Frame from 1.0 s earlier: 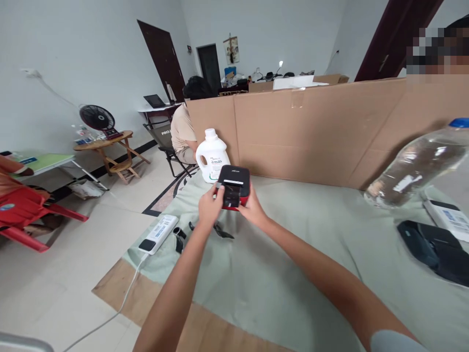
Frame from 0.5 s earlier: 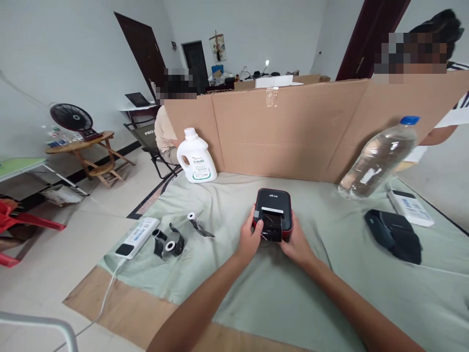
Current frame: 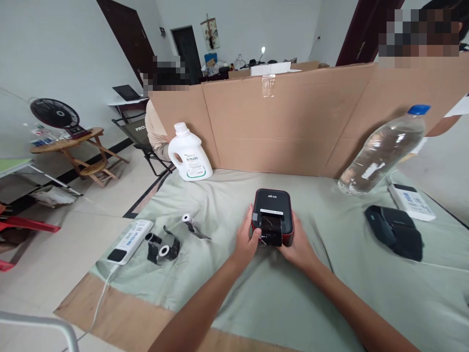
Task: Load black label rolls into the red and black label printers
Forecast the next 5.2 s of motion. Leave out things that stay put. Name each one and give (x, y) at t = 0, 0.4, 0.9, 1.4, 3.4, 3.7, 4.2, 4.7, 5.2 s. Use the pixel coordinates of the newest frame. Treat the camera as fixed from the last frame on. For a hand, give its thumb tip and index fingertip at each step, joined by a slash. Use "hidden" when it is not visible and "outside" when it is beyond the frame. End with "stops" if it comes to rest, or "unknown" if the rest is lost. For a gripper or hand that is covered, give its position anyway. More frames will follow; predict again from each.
black label roll with long tail: hidden hidden (274, 218) (274, 219) (203, 204) stops
glossy black label roll: (168, 250) (168, 250) (168, 250) (168, 250) (246, 225) (270, 223) (268, 216) (272, 221) hidden
left hand: (258, 227)/(254, 208) (253, 228)/(259, 221) (253, 228)/(260, 221) (254, 230)/(260, 222) (255, 232)/(254, 218) (268, 242)/(267, 228) (260, 238)/(269, 227) stops
right hand: (273, 237)/(285, 208) (275, 238)/(290, 209) (286, 229)/(286, 208) (273, 209)/(268, 210) (250, 219)/(242, 213) (276, 208)/(269, 202) (274, 206)/(268, 203) (290, 182)/(287, 184) (286, 212)/(286, 194)

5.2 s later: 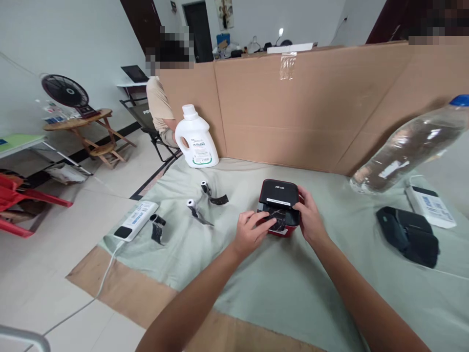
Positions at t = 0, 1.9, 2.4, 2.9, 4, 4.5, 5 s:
red and black label printer: (279, 206) (280, 207) (281, 207) (280, 207) (198, 176) stops
black label roll with long tail: (208, 190) (206, 193) (178, 220) (175, 228) stops
left hand: (265, 225)/(276, 221) (200, 184)/(201, 176) (179, 216)/(179, 208) (264, 207)/(266, 209) unknown
right hand: (294, 205)/(295, 186) (296, 205)/(296, 194) (298, 206)/(295, 196) (282, 231)/(299, 201) (220, 186)/(231, 167) (377, 208)/(416, 199) unknown

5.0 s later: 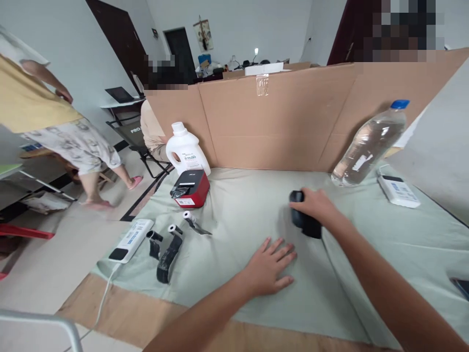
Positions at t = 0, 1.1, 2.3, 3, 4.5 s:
thick black label roll: hidden hidden hidden (270, 206) (250, 201)
left hand: (296, 281)/(298, 254) (255, 214)/(262, 209) (261, 214)/(259, 209) (262, 214)/(259, 209) (254, 216)/(252, 192)

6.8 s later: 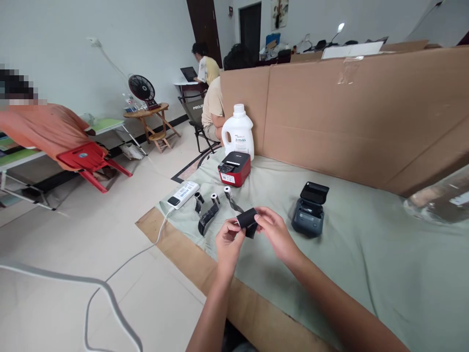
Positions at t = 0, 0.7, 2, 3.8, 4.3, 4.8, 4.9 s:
thick black label roll: (247, 219) (244, 227) (241, 234) (222, 215) stops
left hand: (244, 227)/(238, 234) (250, 232)/(247, 213) (227, 225)/(251, 221) (229, 327)/(230, 323) unknown
right hand: (255, 215)/(252, 212) (254, 230)/(247, 217) (252, 232)/(242, 226) (260, 255)/(269, 272) (265, 261)/(269, 277) (262, 258)/(267, 272) (262, 258)/(266, 271)

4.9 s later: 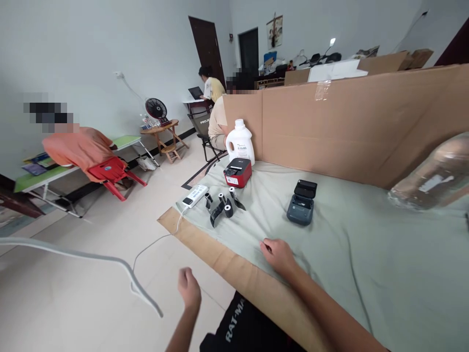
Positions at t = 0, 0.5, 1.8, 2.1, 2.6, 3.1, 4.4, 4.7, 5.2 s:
black label roll with long tail: (219, 203) (220, 205) (298, 198) (297, 199) (301, 205) (302, 208) (304, 208) (302, 207) (310, 193)
left hand: (190, 267)/(195, 272) (223, 194)/(220, 193) (295, 191)/(295, 186) (299, 190)/(294, 188) (286, 190)/(285, 197) (287, 197)/(285, 204) (286, 196)/(285, 202) stops
right hand: (262, 242)/(266, 253) (262, 242)/(265, 254) (306, 191)/(303, 193) (305, 192)/(302, 195) (309, 200)/(304, 194) (308, 199)/(303, 195) (310, 202)/(304, 198) (311, 199)/(306, 195) (318, 192)/(316, 188)

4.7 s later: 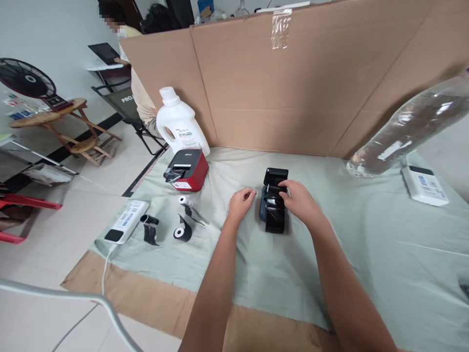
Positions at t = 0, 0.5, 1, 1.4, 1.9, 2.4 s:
black label roll with long tail: (275, 200) (282, 184) (273, 197) stops
left hand: (255, 192)/(256, 197) (255, 190)/(257, 195) (260, 194)/(262, 199) (263, 197)/(267, 192) (267, 196)/(270, 195) (266, 187)/(270, 185)
right hand: (283, 191)/(277, 186) (291, 182)/(287, 177) (280, 194)/(274, 189) (281, 195)/(276, 192) (282, 197)/(275, 193) (279, 194)/(268, 186)

